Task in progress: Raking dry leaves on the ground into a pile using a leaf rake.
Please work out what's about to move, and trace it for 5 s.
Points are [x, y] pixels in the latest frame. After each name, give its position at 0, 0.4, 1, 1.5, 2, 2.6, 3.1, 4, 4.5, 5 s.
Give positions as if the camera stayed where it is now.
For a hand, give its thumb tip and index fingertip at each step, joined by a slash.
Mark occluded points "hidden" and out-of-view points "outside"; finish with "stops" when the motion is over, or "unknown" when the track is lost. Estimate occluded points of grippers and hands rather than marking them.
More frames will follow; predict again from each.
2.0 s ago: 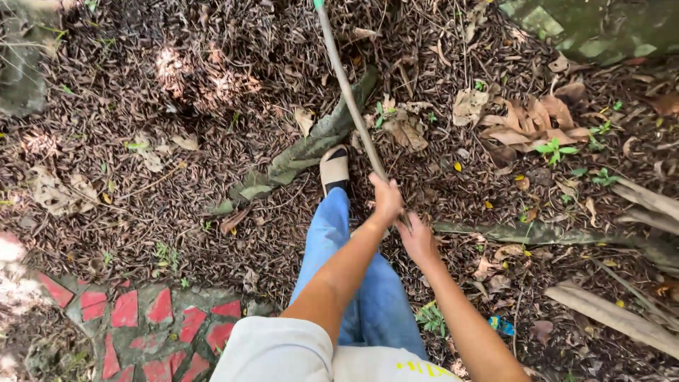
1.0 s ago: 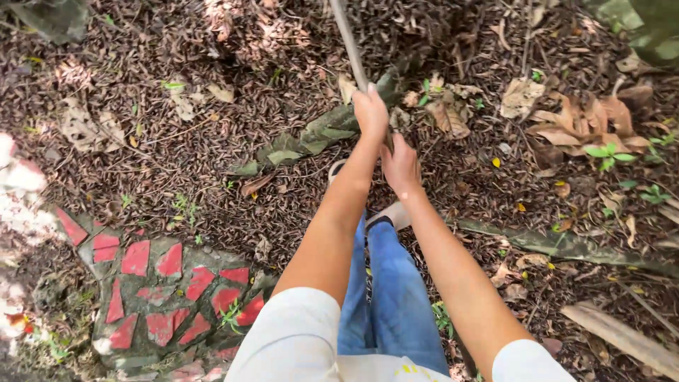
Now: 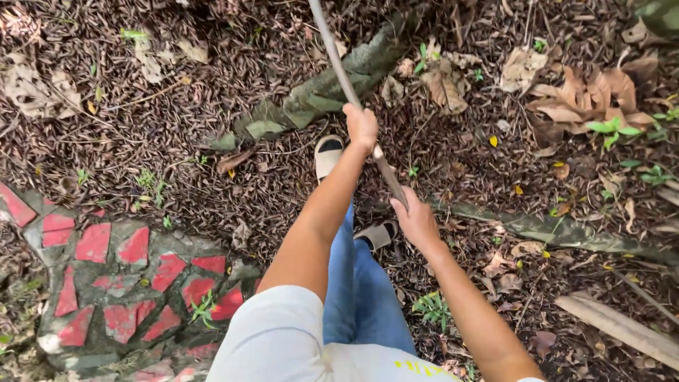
green leaf rake with wooden handle: [342, 74] [368, 128] [240, 57] [263, 97] [309, 118] [348, 81] [385, 121] outside [467, 63] [475, 13]
left hand: [366, 112]/[350, 108] [391, 184]/[375, 175] [261, 75]/[259, 76] [307, 132]/[288, 125] [354, 184]/[332, 175] [365, 122]/[347, 116] [401, 180]/[378, 162] outside [465, 106]/[464, 103] [470, 39]/[466, 32]
right hand: [393, 199]/[397, 193] [409, 269]/[410, 268] [308, 159]/[311, 149] [338, 207]/[340, 194] [384, 264]/[391, 250] [379, 210]/[384, 200] [404, 275]/[410, 260] [448, 79]/[449, 72] [442, 181]/[443, 171] [450, 125]/[450, 115]

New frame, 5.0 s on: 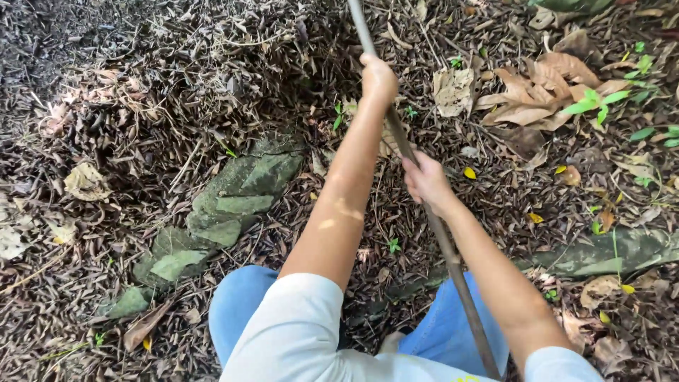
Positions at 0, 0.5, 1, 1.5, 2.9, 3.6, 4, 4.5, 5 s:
green leaf rake with wooden handle: [365, 37] [385, 150] [353, 18] [402, 131] [409, 130] [442, 146] [440, 189] [448, 151] [474, 164]
left hand: [377, 70]/[371, 68] [431, 212]/[421, 208] [364, 40]/[360, 38] [434, 189]/[409, 173] [429, 156]/[412, 149] [457, 179]/[441, 168] [469, 249]/[453, 234] [465, 194]/[450, 181] [494, 210]/[480, 203]
right hand: [404, 165]/[398, 156] [468, 323]/[465, 304] [391, 136]/[389, 134] [460, 285]/[460, 271] [446, 249]/[447, 236] [465, 282]/[463, 273] [482, 358]/[477, 341] [473, 294]/[472, 283] [492, 325]/[494, 312]

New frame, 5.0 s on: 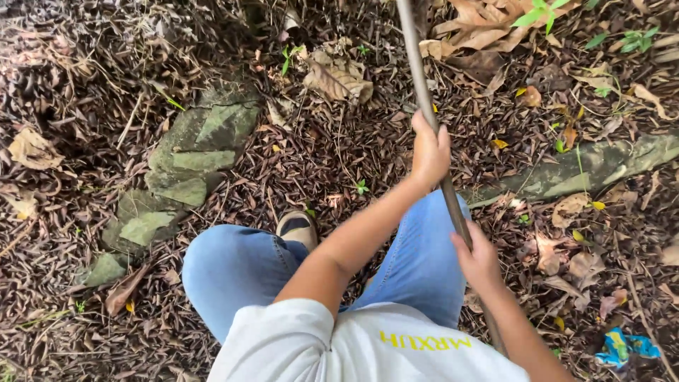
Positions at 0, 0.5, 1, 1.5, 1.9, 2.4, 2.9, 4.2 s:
green leaf rake with wooden handle: [418, 76] [397, 86] [413, 114] [315, 79] [370, 147] [331, 79] [280, 115] [230, 134]
left hand: [439, 118]/[431, 119] [422, 134]/[407, 127] [444, 180]/[429, 168] [350, 109]/[343, 109] [423, 210]/[404, 202] [363, 114]/[355, 113] [332, 143]/[320, 143] [281, 143]/[276, 146]
right hand: [452, 236]/[456, 225] [439, 227]/[441, 217] [458, 285]/[460, 267] [398, 198]/[396, 182] [462, 295]/[458, 278] [406, 210]/[405, 193] [392, 223]/[394, 205] [367, 217]/[363, 197]

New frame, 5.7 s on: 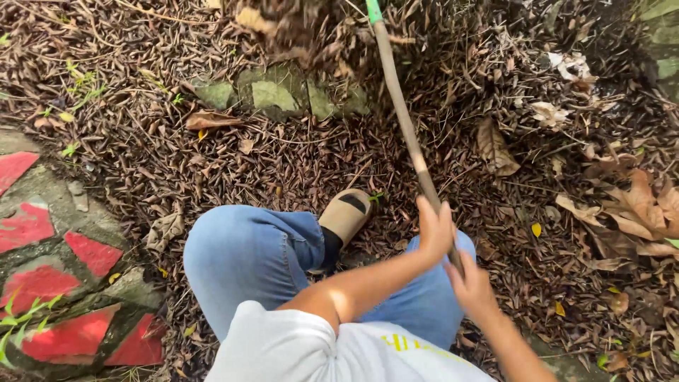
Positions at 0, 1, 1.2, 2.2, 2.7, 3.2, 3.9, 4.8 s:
green leaf rake with wooden handle: [410, 136] [443, 136] [457, 149] [437, 166] [467, 112] [459, 188] [415, 101] [404, 82]
left hand: [444, 201]/[430, 193] [466, 197]/[458, 198] [476, 221]/[469, 225] [464, 260]/[459, 260] [474, 145]/[471, 156] [466, 257]/[463, 265] [429, 125]/[423, 135] [422, 118]/[413, 126]
right hand: [448, 261]/[450, 248] [456, 266]/[461, 252] [459, 286]/[468, 267] [457, 315]/[465, 298] [457, 240]/[466, 226] [446, 346]/[455, 332] [428, 216]/[435, 206] [411, 204]/[423, 192]

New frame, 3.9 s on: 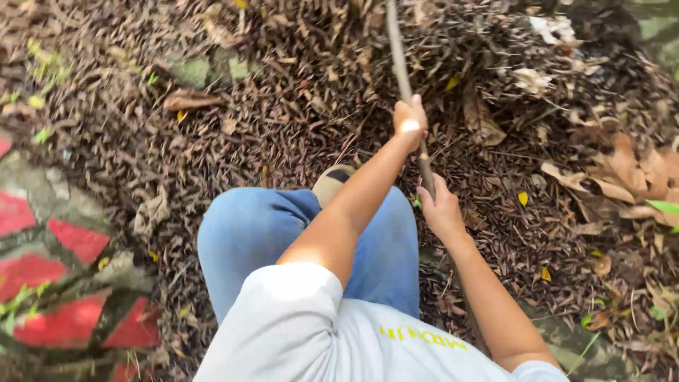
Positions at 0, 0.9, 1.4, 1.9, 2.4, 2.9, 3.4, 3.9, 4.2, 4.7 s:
green leaf rake with wooden handle: [401, 70] [389, 50] [340, 62] outside outside outside outside [204, 22] outside [229, 58]
left hand: [416, 97]/[411, 108] [409, 88]/[400, 98] [361, 117]/[367, 129] outside outside/[211, 14] outside outside [236, 56]/[248, 63] outside [264, 103]/[267, 105]
right hand: [417, 186]/[424, 177] [401, 176]/[412, 164] [375, 228]/[389, 205] [194, 69]/[207, 53] [210, 85]/[218, 78] [221, 86]/[225, 68] [200, 43]/[207, 41] [261, 153]/[272, 134] [233, 86]/[240, 67] [287, 191]/[295, 171]

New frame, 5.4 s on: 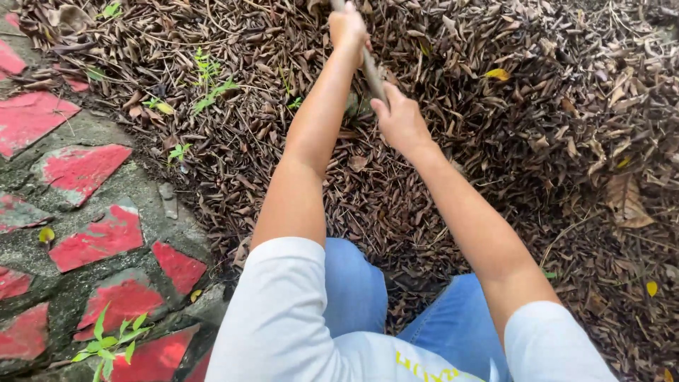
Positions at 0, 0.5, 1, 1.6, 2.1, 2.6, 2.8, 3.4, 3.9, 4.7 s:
green leaf rake with wooden handle: [338, 5] [353, 61] [313, 13] [442, 66] [441, 78] [486, 91] [516, 128] [611, 252] [578, 213] [495, 188]
left hand: [348, 7]/[356, 22] [387, 102]/[386, 106] [333, 30]/[332, 36] [460, 103]/[453, 105] [457, 122]/[447, 127] [492, 151]/[474, 162] [522, 198]/[498, 208] [637, 366]/[597, 363] outside/[631, 381] [578, 302]/[583, 319]
right hand: [376, 107]/[378, 92] [409, 194]/[410, 173] [347, 119]/[357, 102] [467, 204]/[470, 184] [471, 215]/[475, 196] [560, 291]/[551, 260] outside/[619, 346] outside outside outside

